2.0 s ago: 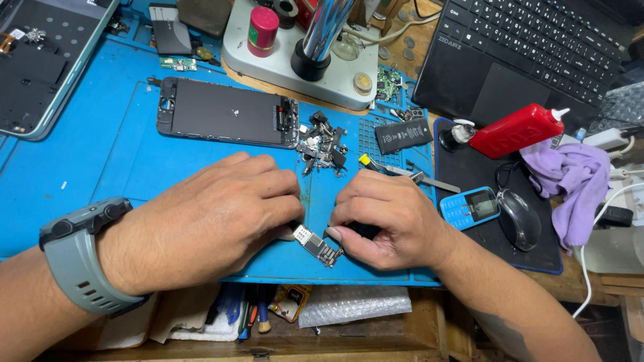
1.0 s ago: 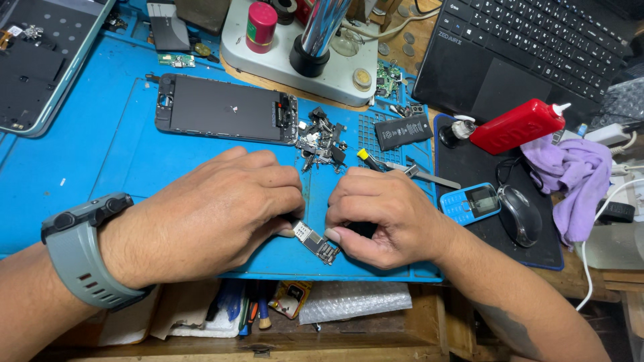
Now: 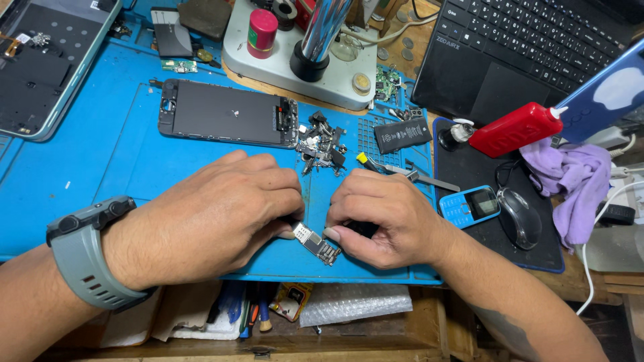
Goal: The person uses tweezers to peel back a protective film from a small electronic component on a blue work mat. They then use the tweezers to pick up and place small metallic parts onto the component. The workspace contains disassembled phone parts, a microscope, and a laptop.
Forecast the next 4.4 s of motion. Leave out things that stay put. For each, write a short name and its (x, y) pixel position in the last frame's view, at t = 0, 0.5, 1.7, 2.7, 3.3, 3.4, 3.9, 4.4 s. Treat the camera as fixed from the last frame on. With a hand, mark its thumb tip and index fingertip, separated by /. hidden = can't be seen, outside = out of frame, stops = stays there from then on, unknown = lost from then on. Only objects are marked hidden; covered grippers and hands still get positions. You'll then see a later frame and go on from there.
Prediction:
phone logic board: (305, 235) (305, 233) (305, 231) (308, 221) (302, 228) (303, 227) (304, 229) (302, 222)
slim metal craft knife: (372, 206) (372, 203) (373, 202) (382, 195) (371, 196) (367, 200) (371, 200) (376, 226)
left hand: (289, 232)/(288, 222) (289, 233)/(287, 222) (288, 231)/(291, 218) (285, 226)/(292, 206) (286, 234)/(286, 215) (286, 235)/(286, 215) (275, 237)/(279, 189) (284, 232)/(282, 211)
right hand: (332, 234)/(334, 223) (332, 233)/(335, 222) (320, 242)/(337, 227) (350, 207)/(340, 195) (337, 226)/(329, 212) (332, 230)/(331, 215) (341, 210)/(342, 191) (337, 257)/(345, 227)

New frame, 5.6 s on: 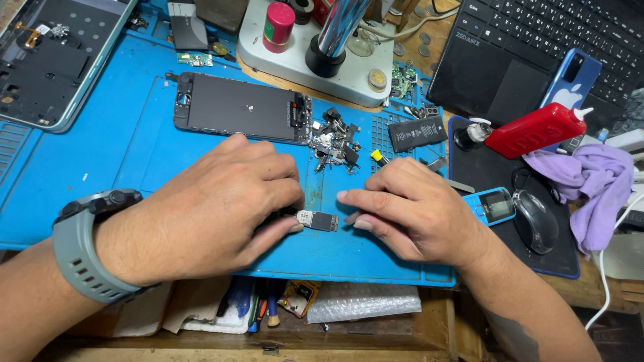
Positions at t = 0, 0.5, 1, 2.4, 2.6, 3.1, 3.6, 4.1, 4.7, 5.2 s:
slim metal craft knife: (394, 191) (383, 201) stops
left hand: (296, 232)/(289, 213) (295, 234)/(294, 216) (306, 236)/(303, 221) (304, 237)/(297, 222) (302, 236)/(297, 222) (304, 237)/(299, 221) stops
right hand: (359, 224)/(347, 197) (349, 237)/(352, 222) stops

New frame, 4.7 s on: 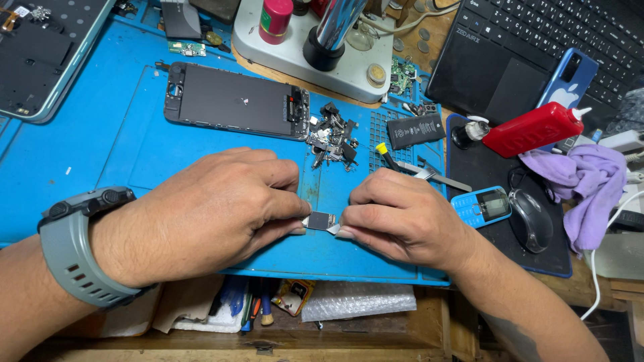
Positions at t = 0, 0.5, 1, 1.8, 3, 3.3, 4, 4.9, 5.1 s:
right hand: (340, 236)/(345, 220) (341, 236)/(346, 221) (341, 235)/(346, 220) (338, 236)/(345, 220) (337, 236)/(343, 220) (337, 236)/(344, 221) (347, 236)/(326, 225) (346, 237)/(335, 222) (354, 234)/(336, 221)

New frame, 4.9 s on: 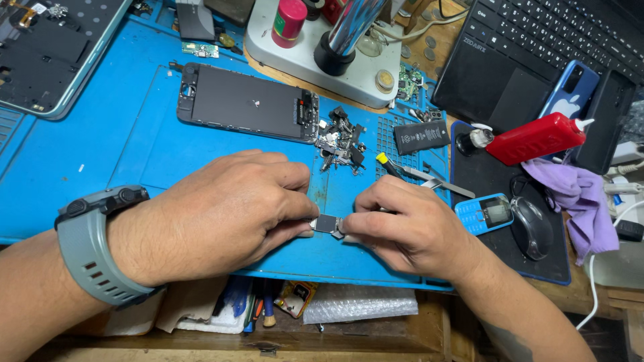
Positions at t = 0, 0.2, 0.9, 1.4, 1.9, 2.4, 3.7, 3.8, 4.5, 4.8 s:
phone logic board: (317, 223) (318, 223) (317, 222) (315, 223) (314, 221) (308, 218) (317, 203) (318, 203) (305, 203) (305, 218)
slim metal craft knife: (384, 208) (386, 208) (383, 209) (380, 210) (383, 205) (376, 203) (397, 198) (399, 199) (382, 225) (401, 226)
curved metal tweezers: (439, 182) (439, 182) (439, 182) (439, 182) (439, 182) (439, 182) hidden hidden hidden (426, 175)
left hand: (309, 237)/(303, 226) (308, 237)/(303, 226) (309, 236)/(305, 225) (310, 237)/(307, 224) (305, 236)/(297, 220) (298, 233)/(288, 219) (305, 212)/(327, 173) (304, 211)/(324, 174) (302, 182)/(303, 156) (305, 189)/(302, 174)
right hand: (353, 240)/(343, 226) (360, 237)/(344, 224) (361, 235)/(334, 229) (355, 228)/(331, 219) (347, 232)/(332, 210) (354, 226)/(321, 218) (388, 205)/(371, 178) (382, 204)/(375, 185) (379, 238)/(378, 210) (423, 173)/(431, 164)

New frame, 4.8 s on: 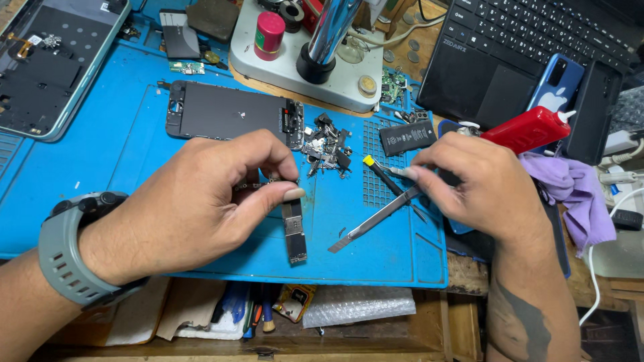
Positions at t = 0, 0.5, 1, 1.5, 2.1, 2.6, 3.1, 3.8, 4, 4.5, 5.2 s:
phone logic board: (293, 223) (292, 226) (289, 224) (289, 225) (288, 227) (295, 233) (306, 224) (306, 214) stops
slim metal craft knife: (377, 217) (377, 217) (378, 237) (390, 206) (385, 150) (387, 148) (389, 154) (402, 156) stops
curved metal tweezers: (415, 175) (412, 167) (395, 229) (404, 203) (380, 163) (385, 163) (372, 177) (353, 207) (351, 213) (335, 214) (340, 209)
left hand: (290, 194)/(288, 180) (280, 200)/(305, 172) (276, 213)/(302, 164) (280, 211)/(303, 171) (281, 212)/(309, 150) (285, 218)/(294, 193) (283, 220)/(282, 205) (280, 226)/(280, 212) (282, 230)/(276, 217) stops
right hand: (413, 173)/(420, 163) (406, 174)/(412, 166) (387, 241)/(378, 227) (394, 219)/(390, 207) (381, 176)/(381, 156) (394, 156)/(377, 140) (384, 179)/(363, 156) (353, 217)/(331, 192) (349, 218)/(332, 197) (335, 222)/(321, 206) (337, 220)/(334, 204)

